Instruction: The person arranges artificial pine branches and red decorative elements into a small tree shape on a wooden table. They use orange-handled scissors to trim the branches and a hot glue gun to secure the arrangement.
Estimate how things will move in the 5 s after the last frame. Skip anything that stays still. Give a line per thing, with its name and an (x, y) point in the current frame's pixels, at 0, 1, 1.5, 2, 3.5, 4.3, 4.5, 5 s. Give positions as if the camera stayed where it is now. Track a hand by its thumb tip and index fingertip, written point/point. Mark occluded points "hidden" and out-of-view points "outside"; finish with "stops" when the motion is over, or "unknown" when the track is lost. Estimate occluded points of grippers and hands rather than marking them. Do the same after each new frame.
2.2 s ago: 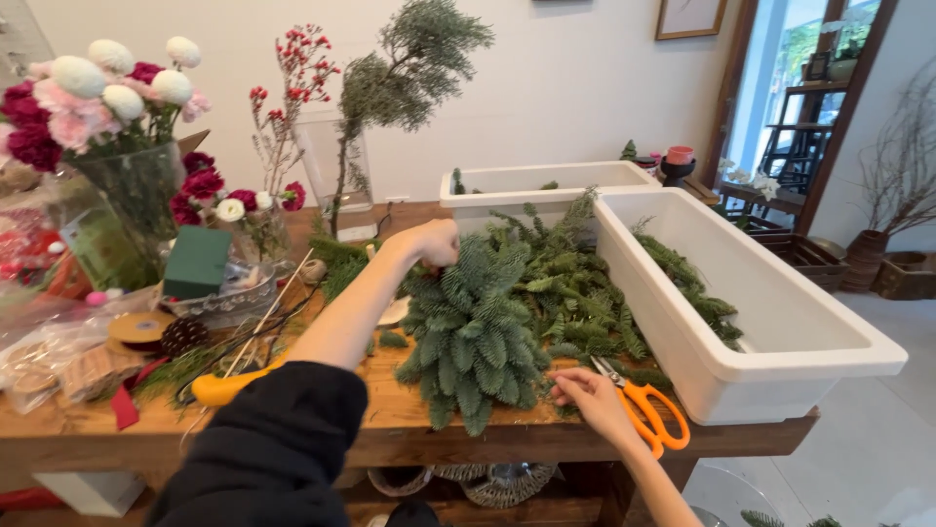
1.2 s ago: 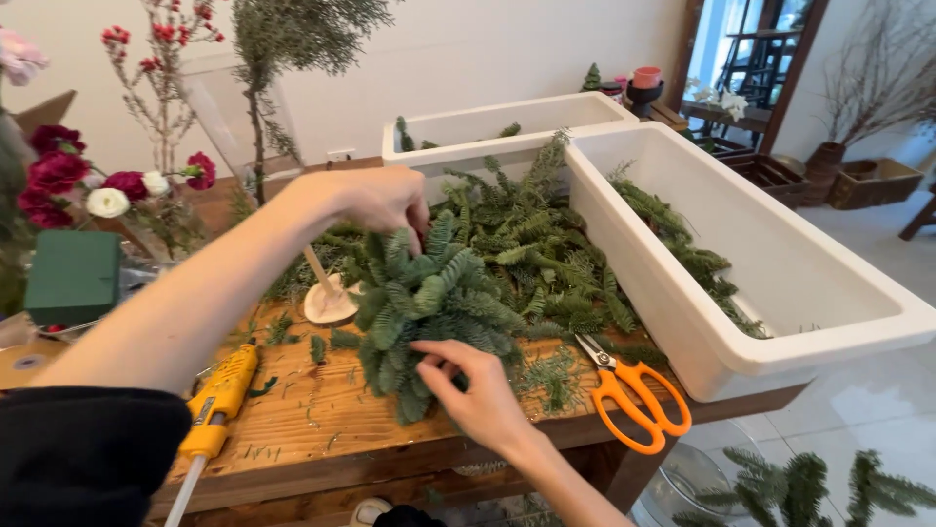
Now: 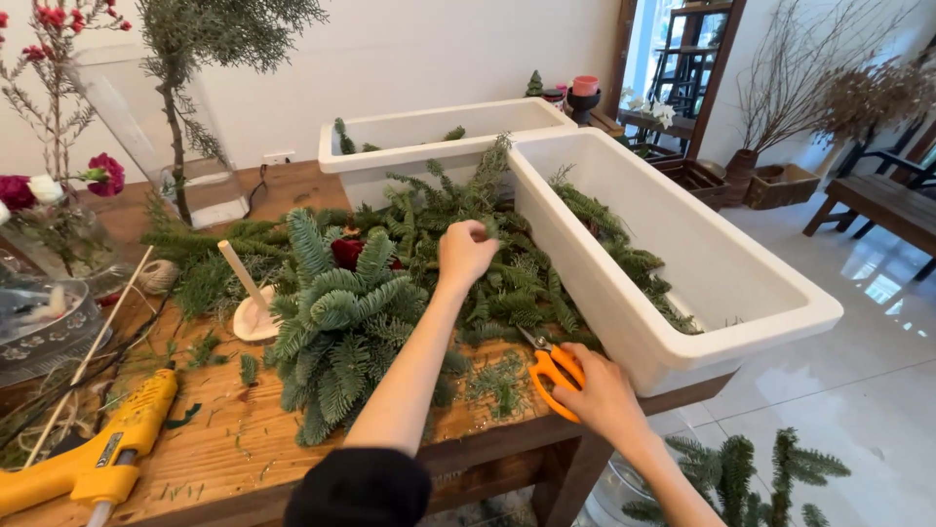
short fir sprig: (486, 230) (521, 430) (498, 427) (419, 412) (335, 410) (344, 402) (262, 398) (314, 356)
left hand: (497, 244)/(498, 234) (538, 435)/(537, 426) (504, 423)/(512, 432) (434, 411)/(440, 400) (340, 412)/(339, 399) (348, 395)/(354, 404) (283, 385)/(292, 397) (321, 345)/(322, 355)
right hand: (558, 389)/(564, 345) (545, 415)/(545, 427) (516, 394)/(521, 414) (496, 371)/(486, 352) (364, 382)/(358, 399) (395, 381)/(394, 398) (413, 378)/(406, 381) (364, 349)/(352, 343)

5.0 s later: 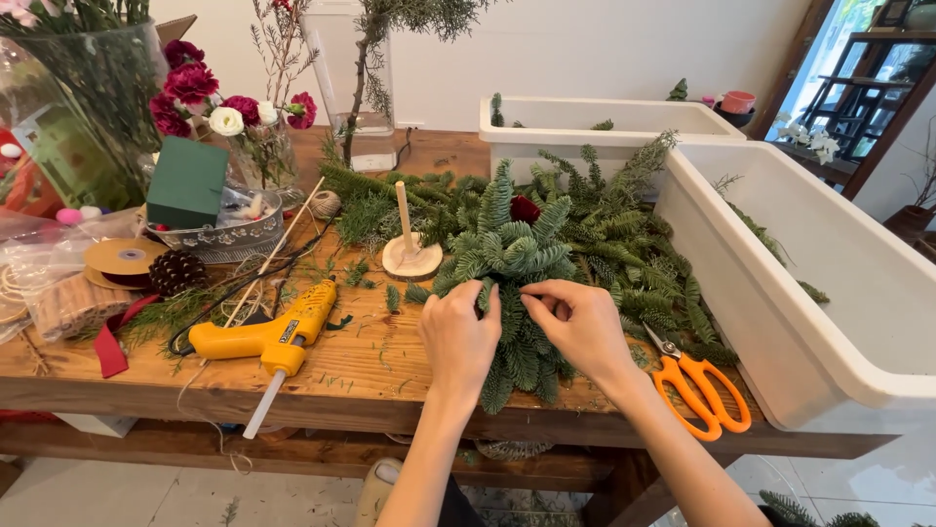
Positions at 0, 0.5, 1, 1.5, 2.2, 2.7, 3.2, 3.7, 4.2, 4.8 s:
orange-handled scissors: (696, 386) (696, 386) (696, 386) (696, 386) (696, 386) (696, 386) (696, 386) (696, 386) (705, 378) (744, 395)
blue-green fir sprig: (616, 324) (616, 324) (616, 324) (616, 324) (616, 324) (616, 324) (616, 324) (616, 324) (641, 329) (652, 331)
left hand: (493, 287)/(489, 297) (490, 290)/(486, 288) (495, 289)/(492, 287) (500, 287)/(493, 279) (497, 291)/(484, 274) (494, 289)/(486, 279) (441, 317)/(446, 305) (530, 363)/(541, 355) (617, 342)/(613, 313) (624, 332)/(622, 325)
right hand: (531, 301)/(520, 293) (533, 305)/(525, 297) (535, 305)/(527, 296) (535, 304)/(524, 295) (523, 205)/(520, 208) (519, 205)/(517, 211) (534, 192)/(531, 191) (687, 359)/(681, 367) (695, 389)/(706, 353) (712, 367)/(690, 369)

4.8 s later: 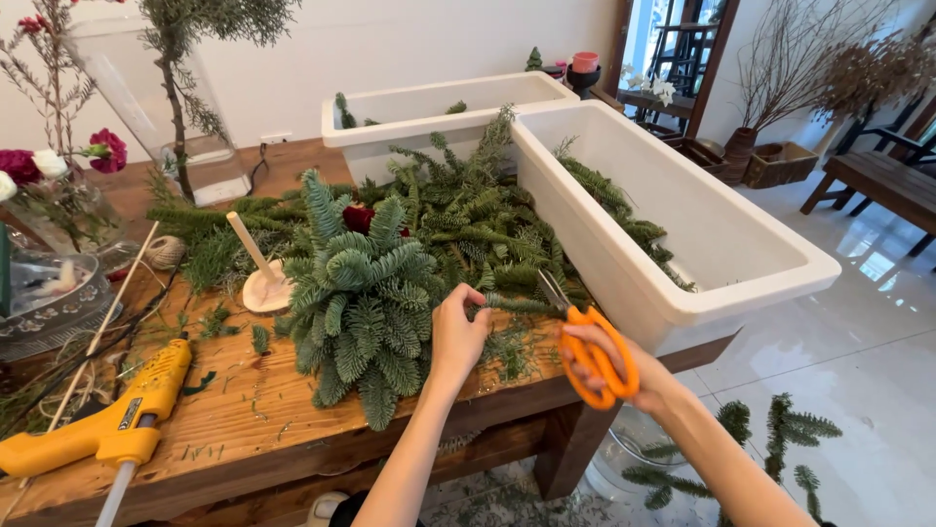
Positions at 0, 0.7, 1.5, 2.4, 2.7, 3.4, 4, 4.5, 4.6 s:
orange-handled scissors: (591, 347) (550, 365) (573, 381) (558, 443) (565, 446) (573, 437) (582, 451) (585, 438) (587, 434)
blue-green fir sprig: (515, 305) (493, 311) (506, 360) (439, 362) (444, 362) (452, 363) (457, 362) (465, 361) (465, 359)
left hand: (489, 313)/(487, 307) (492, 324)/(491, 316) (478, 366)/(484, 358) (470, 373)/(478, 382) (478, 374)/(479, 381) (489, 375)/(486, 382) (485, 371)/(482, 375) (493, 372)/(488, 367) (492, 370)/(488, 367)
right hand: (566, 327)/(552, 332) (548, 299)/(529, 360) (544, 381)/(548, 340) (536, 455)/(556, 403) (546, 453)/(549, 399) (542, 444)/(590, 416) (558, 435)/(565, 451) (556, 420)/(570, 442) (555, 422)/(576, 439)

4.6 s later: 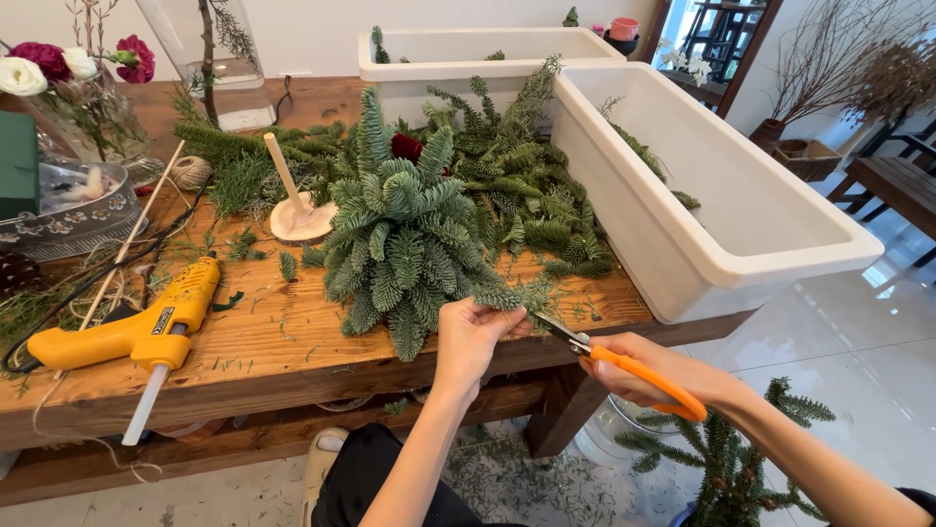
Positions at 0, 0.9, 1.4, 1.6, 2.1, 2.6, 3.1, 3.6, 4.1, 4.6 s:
orange-handled scissors: (626, 369) (599, 304) stops
blue-green fir sprig: (502, 296) (470, 287) (469, 294) (473, 298) (454, 293) (428, 277) (351, 314) (400, 306) (406, 228) (402, 234)
left hand: (526, 310)/(522, 307) (495, 297)/(496, 288) (496, 311)/(491, 301) (497, 312)/(491, 302) (485, 297)/(480, 291) (467, 268)/(462, 272) (379, 310)/(383, 311) (424, 295)/(418, 306) (413, 236)/(406, 213) (377, 246)/(384, 226)
right hand: (586, 362)/(602, 381) (527, 310)/(519, 309) (508, 322)/(498, 325) (509, 324)/(509, 341) (506, 302)/(513, 322) (477, 286)/(471, 277) (498, 311)/(493, 313) (434, 282)/(425, 277) (430, 229)/(421, 222) (422, 224)/(421, 224)

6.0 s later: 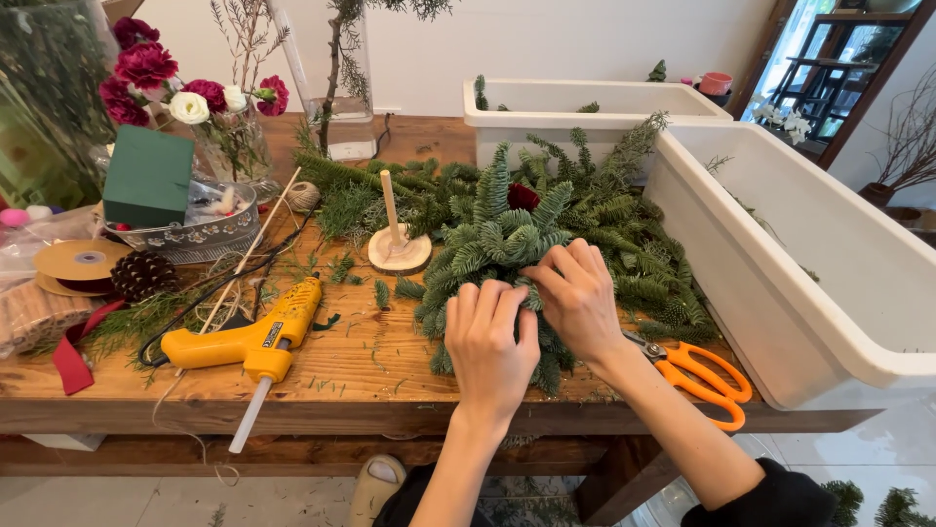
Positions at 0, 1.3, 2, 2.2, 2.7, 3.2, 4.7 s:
small fir tree arrangement: (505, 269) (505, 269) (504, 282) (505, 282) (505, 283) (505, 283) (512, 288)
blue-green fir sprig: (528, 296) (499, 281) (503, 279) (504, 279) (521, 282) (518, 281) hidden
left hand: (512, 303)/(525, 299) (482, 285)/(495, 264) (518, 189)/(511, 198) (518, 189)/(513, 197) (514, 196)/(512, 207) (518, 198)/(514, 204) (521, 192)/(529, 182)
right hand: (538, 268)/(528, 277) (511, 271)/(513, 273) (516, 270)/(519, 271) (519, 268)/(521, 271) (538, 277)/(529, 270) (535, 280)/(530, 274) (595, 292)/(556, 316)

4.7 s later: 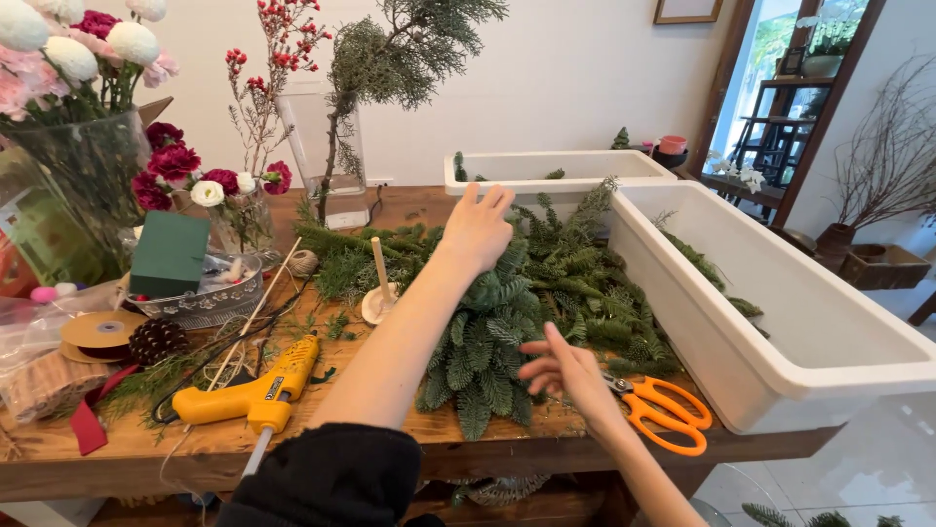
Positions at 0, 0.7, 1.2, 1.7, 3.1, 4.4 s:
small fir tree arrangement: (483, 329) (477, 334) (484, 336) (457, 347) (451, 347) (463, 349)
left hand: (485, 247)/(490, 238) (480, 267)/(479, 241) (489, 253)/(474, 236) (437, 263)/(437, 256) (434, 276)/(442, 265) (462, 328)/(450, 327)
right hand: (548, 327)/(521, 352) (586, 298)/(575, 295) (606, 369)/(599, 360) (576, 365)/(574, 355) (569, 377)/(558, 384) (566, 381)/(557, 385)

